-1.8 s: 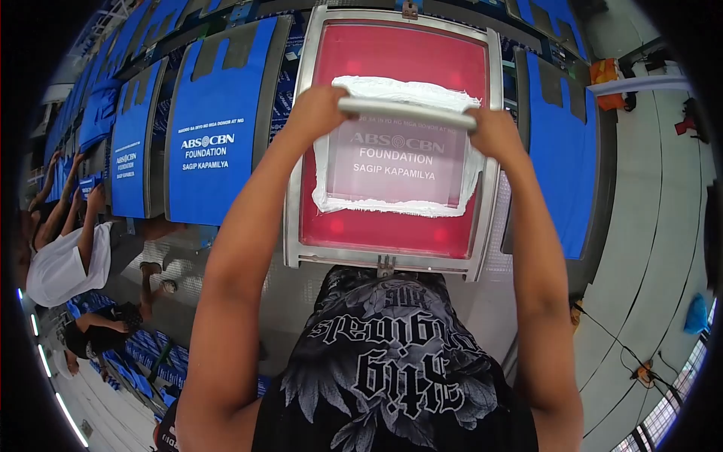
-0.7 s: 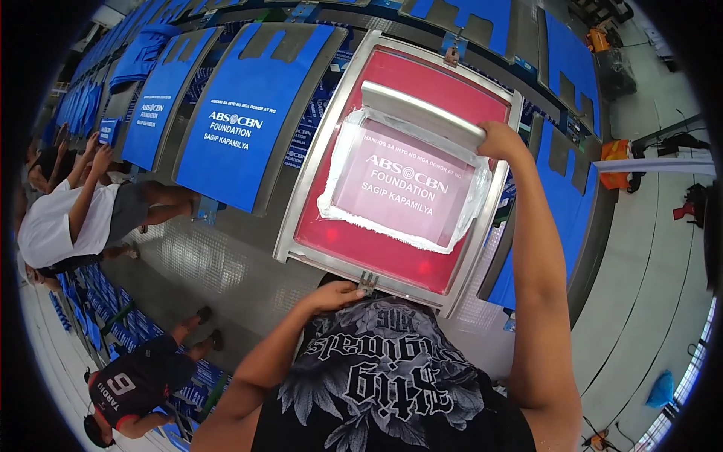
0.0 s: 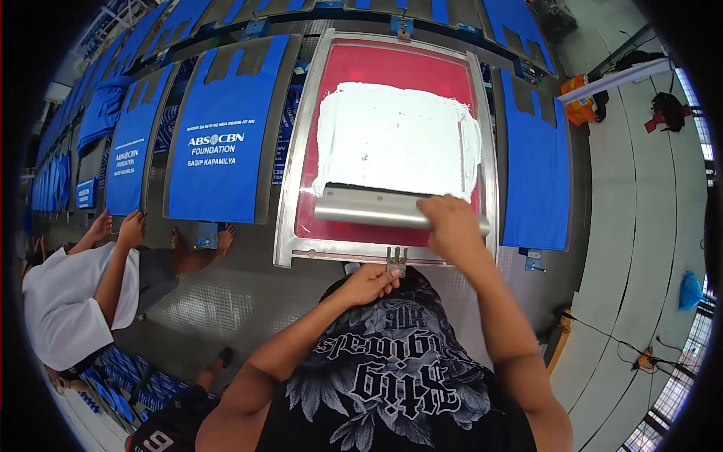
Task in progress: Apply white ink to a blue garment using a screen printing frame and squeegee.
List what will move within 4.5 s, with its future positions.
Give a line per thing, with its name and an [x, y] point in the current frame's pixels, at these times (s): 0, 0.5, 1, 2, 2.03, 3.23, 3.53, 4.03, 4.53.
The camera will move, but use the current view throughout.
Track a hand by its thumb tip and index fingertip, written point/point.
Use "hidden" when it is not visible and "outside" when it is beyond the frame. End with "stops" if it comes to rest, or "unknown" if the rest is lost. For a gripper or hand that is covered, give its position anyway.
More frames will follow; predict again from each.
metal screen printing frame with red mesh: [391, 147] [392, 149] [401, 152] [528, 176] [526, 176] [518, 171] stops
metal-handled squeegee: [400, 211] [402, 194] [407, 167] [542, 191] [541, 192] [541, 166] [554, 230] [545, 172] [546, 203]
left hand: [398, 270]/[395, 287] [388, 265]/[372, 278] [292, 183]/[287, 180] [485, 193]/[469, 189] [485, 193]/[468, 189] [515, 167]/[520, 155] [522, 235]/[528, 220] [518, 170]/[521, 161] [516, 207]/[523, 195]
right hand: [440, 218]/[425, 202] [467, 210]/[465, 192] [472, 180]/[471, 173] [578, 205]/[575, 197] [577, 205]/[574, 197] [568, 182]/[564, 171] [581, 239]/[576, 226] [574, 188]/[568, 175] [573, 216]/[568, 207]

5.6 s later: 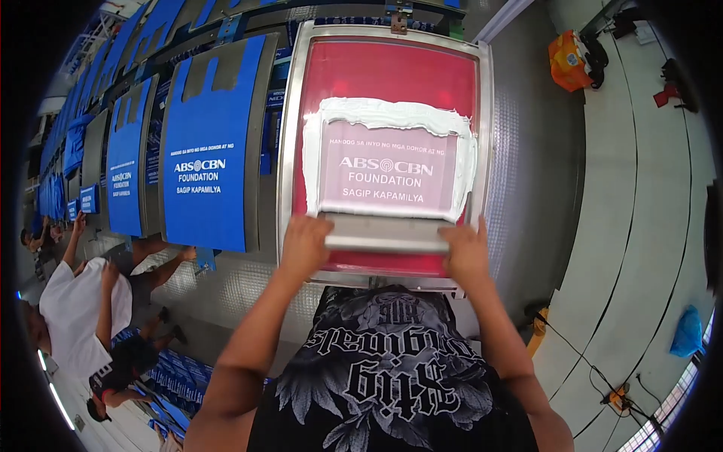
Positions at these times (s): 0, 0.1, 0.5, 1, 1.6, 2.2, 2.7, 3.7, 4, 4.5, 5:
metal screen printing frame with red mesh: [389, 153] [389, 153] [389, 153] [389, 153] [384, 158] [381, 167] [376, 177] [564, 215] [566, 192] [585, 187] [581, 189]
metal-handled squeegee: [386, 234] [392, 180] [385, 239] [394, 117] [375, 98] [378, 264] [386, 207] [558, 231] [565, 208] [571, 207] [572, 200]
left hand: [322, 235]/[331, 224] [334, 183]/[335, 170] [315, 242]/[326, 227] [342, 127]/[332, 103] [378, 300]/[375, 310] [379, 302]/[377, 315] [317, 260]/[314, 259] [510, 221]/[497, 201] [524, 189]/[509, 174] [534, 188]/[521, 172] [527, 208]/[514, 190]
right hand: [455, 248]/[441, 229] [463, 198]/[451, 179] [459, 256]/[447, 235] [466, 135]/[453, 120] [436, 110]/[419, 91] [415, 282]/[402, 263] [453, 226]/[454, 209] [587, 269]/[590, 258] [591, 244]/[593, 234] [595, 245]/[598, 236] [595, 235]/[600, 225]

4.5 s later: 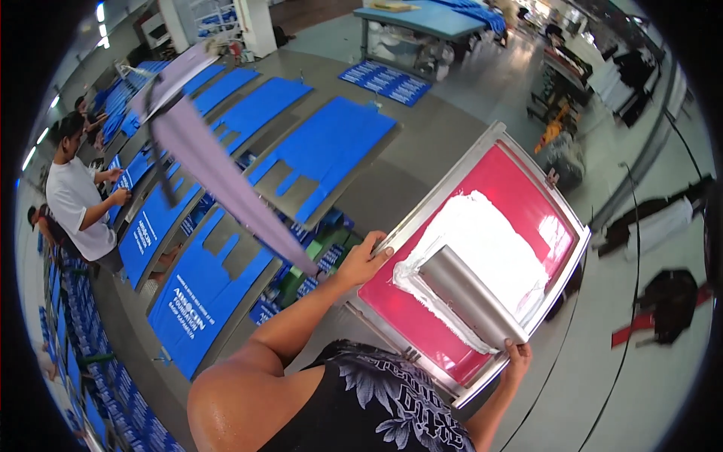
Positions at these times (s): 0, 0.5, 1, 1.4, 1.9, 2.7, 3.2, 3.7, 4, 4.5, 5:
metal screen printing frame with red mesh: [474, 262] [468, 258] [467, 257] [414, 236] [316, 256] [291, 297] [297, 289] [289, 291] stops
metal-handled squeegee: [472, 298] [475, 291] [478, 280] [440, 242] [350, 250] [302, 286] [303, 284] [327, 283] [275, 297] [335, 286] [316, 288]
left hand: [392, 250]/[384, 238] [382, 269]/[375, 254] [383, 280]/[375, 263] [375, 307]/[362, 300] [346, 337]/[340, 339] [343, 352]/[343, 356] [337, 351]/[338, 352] [339, 324]/[326, 332] [294, 332]/[285, 333] [354, 319]/[341, 319] [337, 327]/[325, 326]
right hand: [507, 342]/[514, 333] [511, 332]/[519, 321] [517, 313]/[524, 300] [492, 241]/[489, 227] [376, 208]/[364, 202] [291, 246]/[285, 243] [293, 243]/[285, 243] [316, 236]/[308, 243] [266, 251]/[261, 258] [326, 234]/[317, 248] [304, 238]/[298, 249]

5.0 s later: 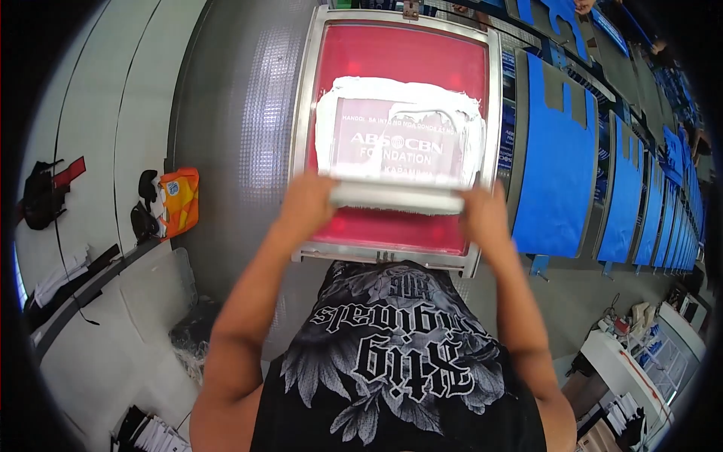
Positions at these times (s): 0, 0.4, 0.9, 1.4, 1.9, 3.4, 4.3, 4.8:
metal screen printing frame with red mesh: [398, 136] [398, 136] [398, 136] [398, 136] [398, 136] [396, 136] [544, 172] [542, 178]
metal-handled squeegee: [396, 197] [404, 114] [406, 106] [401, 134] [403, 73] [405, 182] [573, 209] [570, 203]
left hand: [328, 202]/[335, 185] [350, 120]/[345, 111] [353, 109]/[348, 98] [345, 135]/[346, 123] [345, 183]/[331, 173] [293, 202]/[285, 195] [507, 217]/[493, 206] [515, 212]/[499, 199]
right hand: [468, 211]/[459, 194] [473, 139]/[464, 125] [473, 127]/[463, 111] [469, 153]/[458, 136] [477, 92]/[465, 75] [464, 193]/[466, 183] [606, 224]/[604, 213] [603, 218]/[600, 206]

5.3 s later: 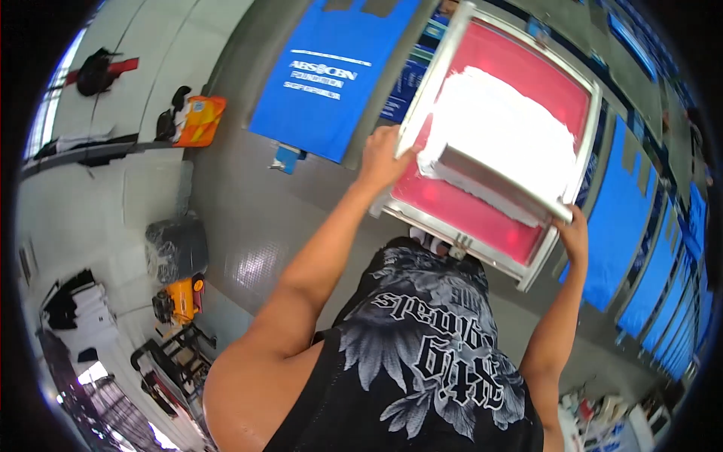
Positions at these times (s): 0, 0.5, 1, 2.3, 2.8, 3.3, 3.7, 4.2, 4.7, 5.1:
metal screen printing frame with red mesh: [495, 145] [498, 142] [498, 142] [498, 142] [498, 142] [498, 142] [494, 142] [505, 145] [510, 157] [539, 165]
metal-handled squeegee: [502, 185] [522, 144] [488, 211] [526, 118] [507, 162] [531, 87] [528, 86] [491, 220] [507, 180] [535, 190]
left hand: [420, 152]/[403, 128] [463, 124]/[473, 113] [434, 192]/[446, 177] [477, 107]/[478, 97] [455, 142]/[461, 134] [475, 137]/[455, 118] [462, 262]/[446, 271] [470, 261]/[455, 276] [456, 217]/[437, 219] [427, 158]/[425, 152]
right hand: [550, 218]/[555, 207] [566, 187]/[564, 170] [536, 247]/[535, 227] [568, 165]/[560, 149] [552, 203]/[547, 184] [586, 131]/[576, 113] [565, 115]/[552, 93] [517, 246]/[514, 225] [555, 221]/[558, 211] [583, 226]/[582, 217]

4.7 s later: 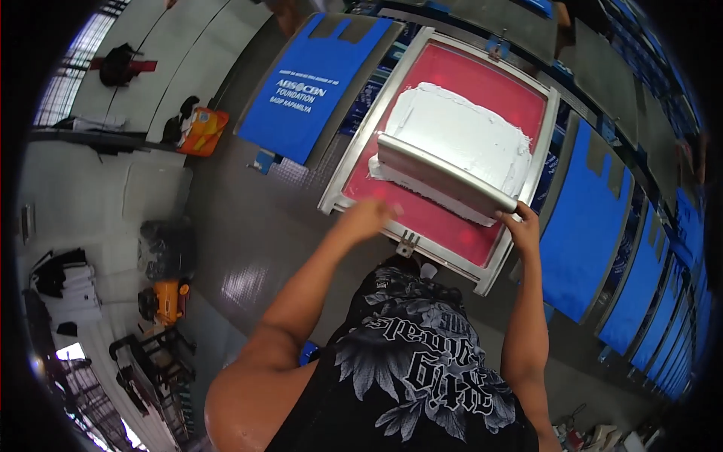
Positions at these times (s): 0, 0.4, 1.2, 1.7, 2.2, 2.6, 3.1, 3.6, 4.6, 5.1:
metal screen printing frame with red mesh: [450, 156] [479, 161] [589, 246] [584, 245] [587, 235] [587, 235] [587, 235] [587, 235] [587, 235] [573, 231]
metal-handled squeegee: [447, 177] [472, 183] [590, 259] [585, 269] [581, 292] [604, 231] [594, 250] [592, 257] [616, 195] [614, 200]
left hand: [395, 210]/[382, 215] [367, 156]/[370, 153] [542, 240]/[528, 227] [537, 239]/[524, 226] [569, 286]/[578, 265] [582, 221]/[590, 211] [569, 239]/[577, 227] [564, 246]/[572, 236] [605, 220]/[604, 197] [554, 340]/[543, 347]
right hand: [499, 214]/[504, 206] [530, 216]/[530, 210] [619, 287]/[618, 278] [615, 290]/[615, 281] [606, 316]/[608, 303] [619, 257]/[619, 247] [613, 277]/[613, 264] [611, 286]/[610, 270] [643, 229]/[639, 213] [631, 221]/[628, 202]

